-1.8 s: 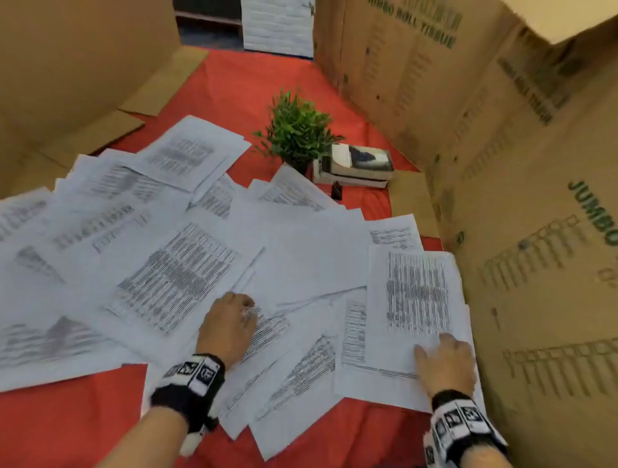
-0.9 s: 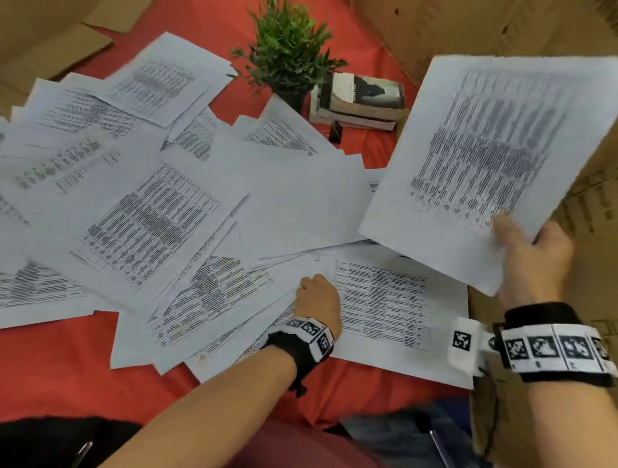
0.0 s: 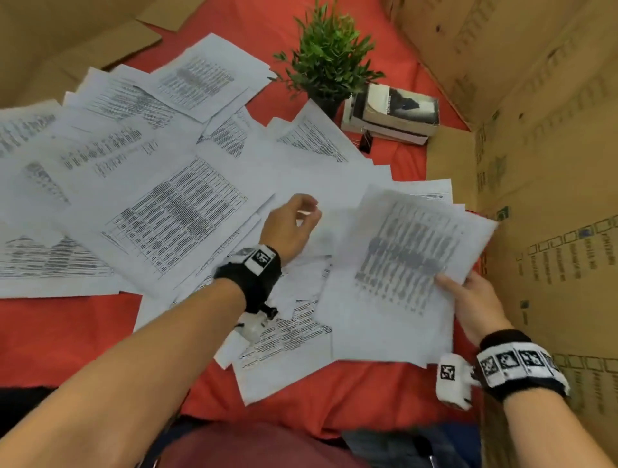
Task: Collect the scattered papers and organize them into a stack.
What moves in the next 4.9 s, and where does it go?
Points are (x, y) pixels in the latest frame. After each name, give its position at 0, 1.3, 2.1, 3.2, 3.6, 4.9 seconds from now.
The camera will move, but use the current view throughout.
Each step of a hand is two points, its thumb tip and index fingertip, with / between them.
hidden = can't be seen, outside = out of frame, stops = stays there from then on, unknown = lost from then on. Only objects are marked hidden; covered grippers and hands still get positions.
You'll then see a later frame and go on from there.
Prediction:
stack of printed papers: (406, 265) (383, 243) (339, 280) (302, 247) (299, 254) (322, 236)
left hand: (320, 213)/(315, 202) (252, 254)/(243, 250) (264, 264)/(241, 245) (273, 201)/(246, 217) (235, 168)/(231, 179) (291, 227)/(273, 219)
right hand: (436, 278)/(435, 266) (417, 243)/(416, 228) (343, 236)/(332, 236) (358, 214)/(350, 213) (320, 216)/(310, 192) (353, 228)/(356, 216)

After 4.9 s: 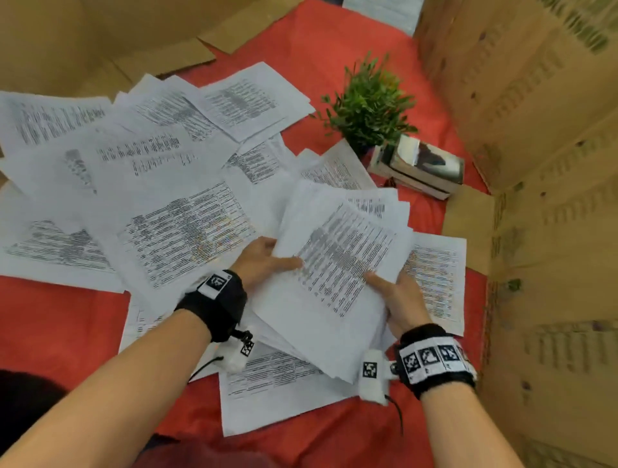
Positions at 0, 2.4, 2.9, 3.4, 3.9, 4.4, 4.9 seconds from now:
stack of printed papers: (333, 275) (297, 325) (269, 336) (302, 287) (247, 259) (222, 244) (223, 251)
printed sheet: (435, 280) (282, 154) (351, 321) hidden hidden hidden hidden
blank-faced sheet: (300, 196) (300, 196) (300, 196) (300, 196) (300, 196) (299, 211) (289, 152)
left hand: (306, 262)/(288, 248) (238, 258)/(239, 273) (259, 275)/(255, 253) (278, 277)/(263, 257) (219, 257)/(214, 240) (192, 250)/(183, 234) (181, 261)/(181, 242)
right hand: (365, 273)/(369, 261) (334, 148)/(329, 149) (370, 342)/(371, 336) (339, 283)/(343, 269) (329, 255)/(335, 257) (325, 217)/(357, 198) (349, 125)/(351, 130)

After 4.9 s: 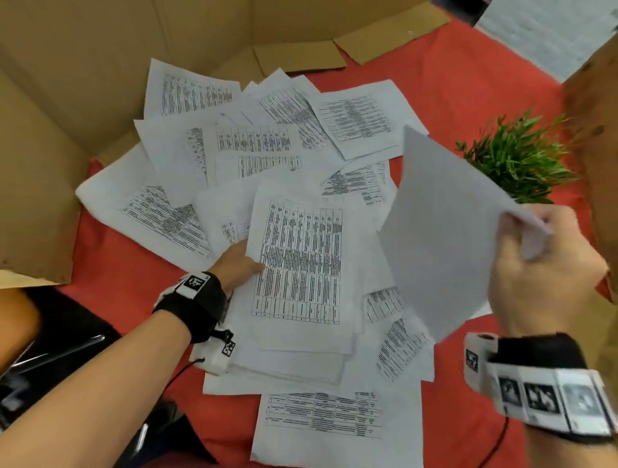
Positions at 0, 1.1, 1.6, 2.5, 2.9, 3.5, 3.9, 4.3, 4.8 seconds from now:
stack of printed papers: (301, 270) (373, 290) (446, 320) (426, 261) (400, 279) (364, 291) (404, 257) (395, 294) (430, 330)
printed sheet: (232, 227) (232, 227) (311, 275) (283, 256) (278, 247) hidden hidden hidden hidden
left hand: (262, 268)/(266, 247) (328, 287)/(325, 258) (282, 285)/(259, 293) (260, 263)/(208, 256) (225, 238)/(230, 227) (367, 244)/(359, 243) (308, 182)/(312, 193) (325, 243)/(340, 259) (338, 284)/(328, 298)
right hand: (521, 214)/(518, 217) (395, 321)/(433, 307) (505, 335)/(511, 354) (488, 259)/(523, 226) (447, 275)/(447, 272) (390, 264)/(381, 261) (478, 252)/(475, 252) (447, 308)/(435, 302) (478, 366)/(471, 372)

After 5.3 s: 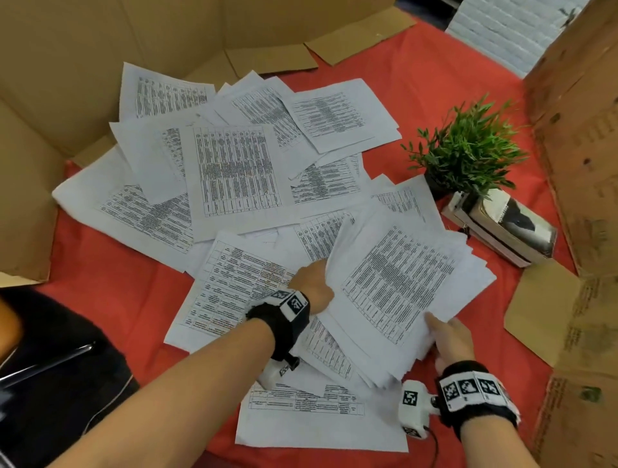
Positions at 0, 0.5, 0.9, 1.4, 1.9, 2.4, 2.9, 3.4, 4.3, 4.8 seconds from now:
stack of printed papers: (398, 290) (385, 293) (412, 310) (334, 364) (314, 331) (442, 338) (553, 315) (459, 375) (483, 307) (526, 338)
loose bunch of printed papers: (319, 234) (319, 234) (319, 234) (319, 234) (339, 252) (353, 265) (345, 279) (337, 281) (287, 285) (352, 303)
left hand: (333, 293)/(332, 274) (350, 298)/(358, 268) (236, 275)/(192, 243) (260, 260)/(249, 253) (315, 231)/(296, 241) (315, 246)/(293, 250) (303, 229)/(303, 230) (357, 236)/(359, 239) (261, 246)/(260, 233) (331, 266)/(328, 253)
right hand: (427, 316)/(427, 313) (424, 305)/(426, 299) (467, 321)/(465, 328) (397, 342)/(394, 330) (372, 305)/(369, 301) (488, 347)/(492, 343) outside (473, 339)/(454, 329) (520, 332)/(513, 329) (561, 381)/(559, 371)

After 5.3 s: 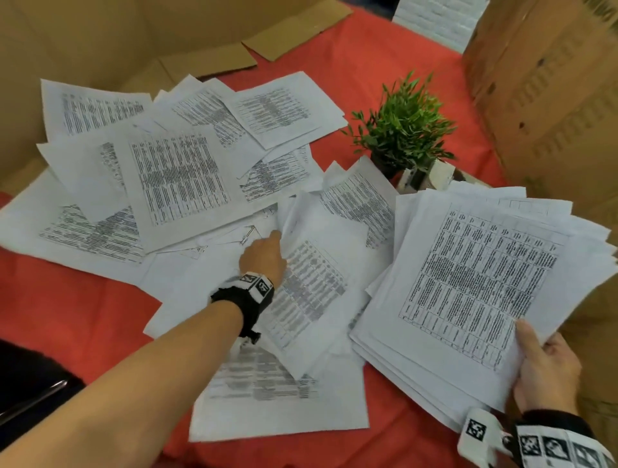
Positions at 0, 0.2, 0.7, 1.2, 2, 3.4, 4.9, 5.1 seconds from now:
stack of printed papers: (478, 290) (475, 300) (410, 319) (402, 337) (357, 400) stops
printed sheet: (278, 391) (217, 373) (222, 376) stops
loose bunch of printed papers: (309, 285) (276, 269) (245, 178) (287, 131) (489, 232) (445, 262) (413, 252) (424, 285)
left hand: (280, 258)/(274, 241) (237, 233)/(234, 229) (247, 118)/(246, 128) (354, 108)/(346, 123) (311, 231)/(304, 180) (259, 200)/(263, 205) (284, 194)/(296, 231) (287, 285)/(285, 281)
right hand: (536, 327)/(521, 313) (534, 329)/(520, 316) (458, 328)/(458, 319) (458, 283)/(492, 276) (487, 283)/(483, 263) (443, 311)/(447, 293) (437, 281)/(436, 270) (441, 324)/(443, 318)

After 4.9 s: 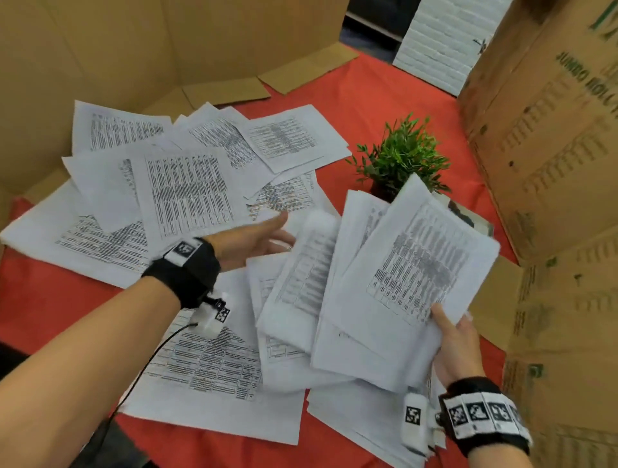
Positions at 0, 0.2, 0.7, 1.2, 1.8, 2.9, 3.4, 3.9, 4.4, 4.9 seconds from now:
stack of printed papers: (357, 410) (357, 410) (357, 410) (357, 410) (409, 350) (337, 244) (378, 262) (330, 320) (317, 315) (325, 316)
loose bunch of printed papers: (410, 275) (421, 308) (418, 341) (449, 360) hidden hidden hidden hidden hidden hidden
printed sheet: (298, 290) (298, 290) (298, 290) (298, 290) (298, 290) (298, 290) (272, 282) (272, 267) (270, 243) (238, 161)
left hand: (296, 215)/(303, 250) (292, 300)/(288, 298) (285, 287)/(287, 283) (359, 271)/(341, 243) (379, 330)/(361, 305) (314, 220)/(308, 200) (248, 275)/(228, 256) (270, 291)/(258, 281) (260, 253)/(261, 283) (238, 138)/(243, 142)
right hand: (434, 304)/(432, 294) (437, 347)/(439, 342) (444, 381)/(445, 375) (471, 401)/(470, 394) (426, 344)/(425, 344) (376, 273)/(392, 254) (407, 299)/(416, 286) (366, 335)/(361, 327) (357, 322)/(361, 316) (363, 322)/(368, 306)

